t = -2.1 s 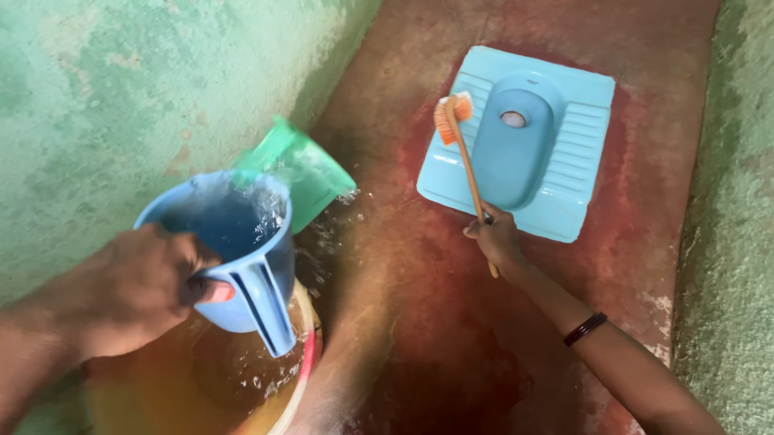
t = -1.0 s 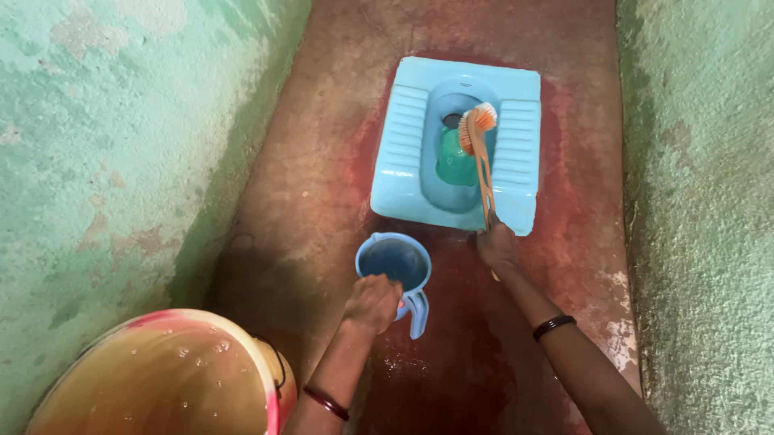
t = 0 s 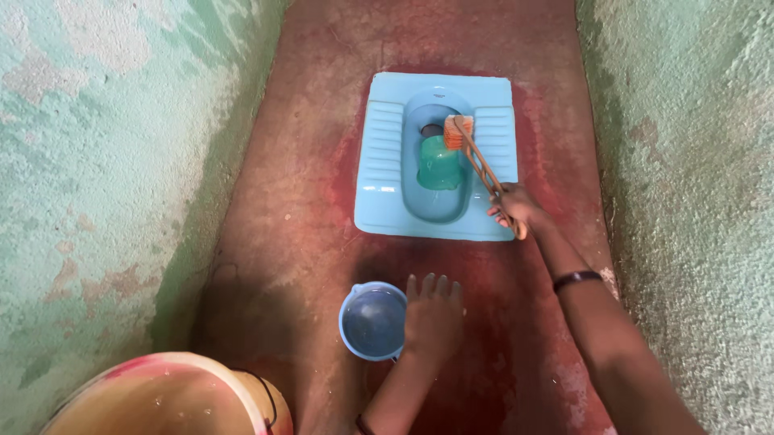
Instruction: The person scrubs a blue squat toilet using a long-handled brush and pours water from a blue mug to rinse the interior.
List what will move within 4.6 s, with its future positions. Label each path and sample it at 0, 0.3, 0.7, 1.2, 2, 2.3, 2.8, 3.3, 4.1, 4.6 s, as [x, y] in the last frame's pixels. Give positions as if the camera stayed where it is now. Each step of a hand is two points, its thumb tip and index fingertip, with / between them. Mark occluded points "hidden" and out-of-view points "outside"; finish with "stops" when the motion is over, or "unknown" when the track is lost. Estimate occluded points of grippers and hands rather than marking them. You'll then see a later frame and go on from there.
green plastic mug: [440, 163] [440, 163] [440, 163] [425, 167] [429, 169] [432, 173] [429, 147] [314, 274] hidden hidden
orange long-handled toilet brush: [484, 172] [495, 169] [483, 159] [505, 183] [511, 203] [517, 203] [552, 189] [535, 192] [511, 220] [505, 223]
left hand: [460, 311]/[451, 283] [454, 306]/[445, 279] [487, 304]/[473, 274] [477, 263]/[464, 247] [444, 196]/[398, 162] [440, 201]/[403, 175] [440, 183]/[394, 138] [370, 339]/[258, 213] outside/[271, 403] outside/[311, 392]
right hand: [495, 199]/[491, 192] [513, 198]/[506, 189] [507, 191]/[500, 179] [545, 214]/[528, 194] [551, 239]/[544, 217] [555, 242]/[546, 220] [586, 225]/[579, 203] [560, 230]/[554, 208] [546, 253]/[533, 231] [532, 253]/[523, 234]

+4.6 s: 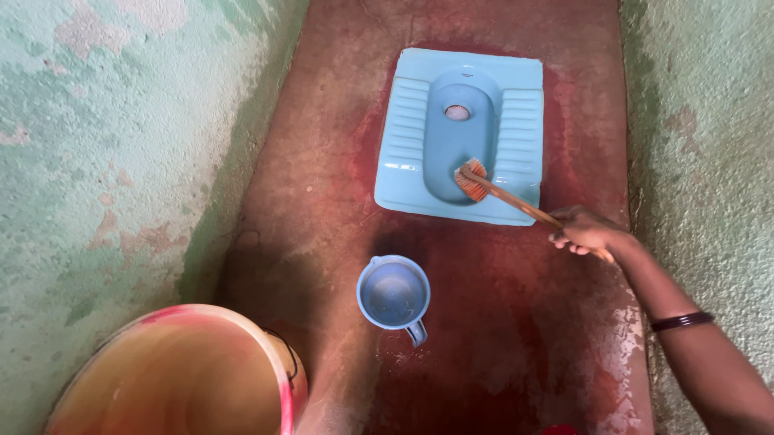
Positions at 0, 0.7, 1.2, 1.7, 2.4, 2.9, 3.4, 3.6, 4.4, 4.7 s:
blue plastic mug: [393, 292] [390, 288] [418, 245] [392, 211] [358, 91] [411, 222] [450, 99] [449, 27] [352, 200] [211, 255]
orange long-handled toilet brush: [526, 208] [503, 212] [488, 208] [497, 202] [486, 150] [568, 180] [587, 184] [582, 114] [543, 124] [512, 170]
left hand: [360, 420]/[332, 358] [394, 329]/[397, 316] [424, 244]/[425, 232] [395, 216]/[387, 205] [379, 93]/[373, 91] [420, 209]/[420, 192] [509, 114]/[505, 99] [477, 66]/[466, 64] [339, 192]/[328, 175] [219, 222]/[181, 212]
right hand: [552, 239]/[543, 220] [526, 241]/[533, 235] [522, 244]/[519, 227] [528, 248]/[528, 223] [501, 180]/[504, 172] [588, 230]/[589, 198] [601, 213]/[593, 206] [591, 151]/[589, 154] [555, 180]/[555, 159] [529, 211]/[526, 200]

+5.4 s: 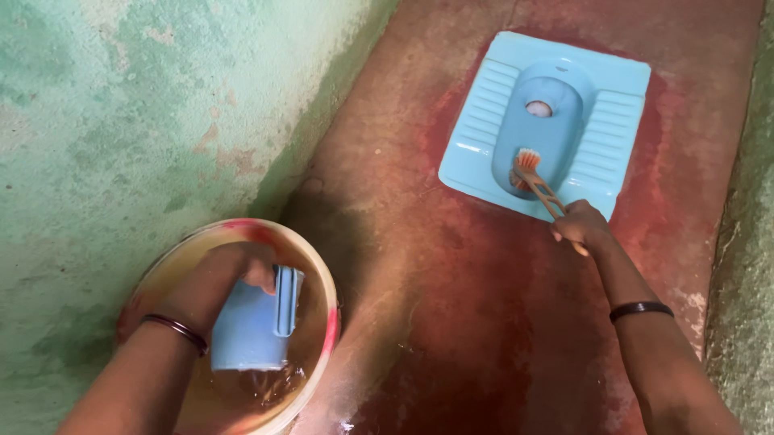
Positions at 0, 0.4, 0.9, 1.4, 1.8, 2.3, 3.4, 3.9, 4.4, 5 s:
blue plastic mug: [254, 320] [252, 305] [213, 190] [419, 162] [454, 36] [380, 182] [384, 227] stops
orange long-handled toilet brush: [547, 197] [546, 194] [545, 173] [515, 187] [582, 90] [515, 166] [469, 161] [462, 170] [425, 197] [415, 185]
left hand: [272, 293]/[266, 279] [247, 309]/[239, 290] [201, 198]/[189, 185] [446, 150]/[440, 122] [464, 40]/[461, 34] [396, 201]/[389, 199] [421, 229]/[374, 182] [422, 234]/[385, 180] [412, 236]/[363, 191] [413, 218]/[367, 195]
right hand: [557, 235]/[561, 230] [558, 234]/[560, 225] [551, 235]/[567, 201] [532, 235]/[527, 205] [582, 144]/[583, 119] [521, 228]/[521, 194] [481, 201]/[498, 188] [485, 205]/[498, 188] [453, 217]/[459, 195] [439, 207]/[447, 186]

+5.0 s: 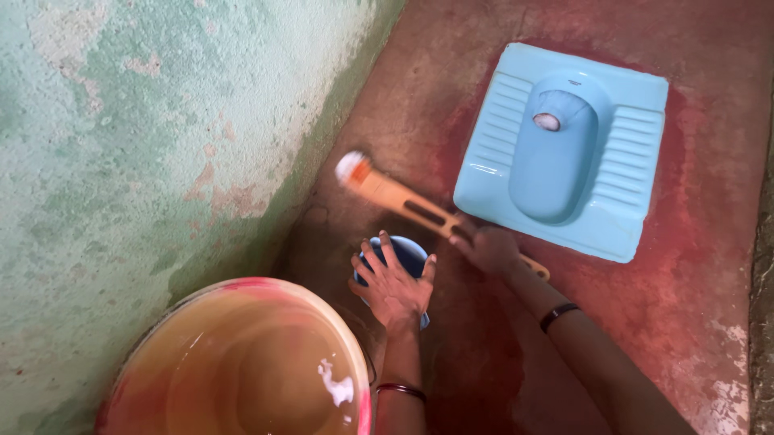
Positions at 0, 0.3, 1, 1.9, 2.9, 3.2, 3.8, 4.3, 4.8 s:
orange long-handled toilet brush: [426, 214] [449, 156] [458, 193] [460, 198] [421, 191] [481, 155] [476, 149] [468, 155] [445, 145]
left hand: [432, 259]/[378, 233] [431, 259]/[377, 234] [428, 258]/[375, 233] [434, 259]/[375, 232] [432, 236]/[377, 208] [434, 225]/[379, 199] [433, 223]/[381, 194] [432, 218]/[382, 192] [435, 214]/[383, 189]
right hand: [455, 239]/[460, 214] [457, 193]/[473, 185] [480, 235]/[492, 215] [481, 237]/[491, 214] [453, 219]/[463, 200] [491, 191]/[506, 176] [479, 187]/[495, 175] [482, 184]/[496, 166] [474, 171]/[482, 150]

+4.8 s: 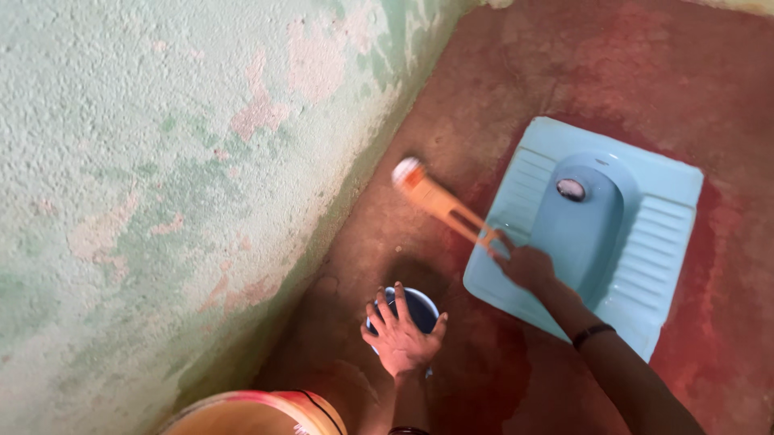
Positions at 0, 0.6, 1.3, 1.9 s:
orange long-handled toilet brush: [464, 220] [451, 212] [489, 208] [514, 249]
left hand: [444, 318]/[393, 283] [446, 314]/[397, 277] [444, 311]/[393, 277] [440, 292]/[390, 260]
right hand: [491, 253]/[502, 228] [481, 240]/[486, 215] [513, 242]/[523, 220] [547, 288]/[557, 260]

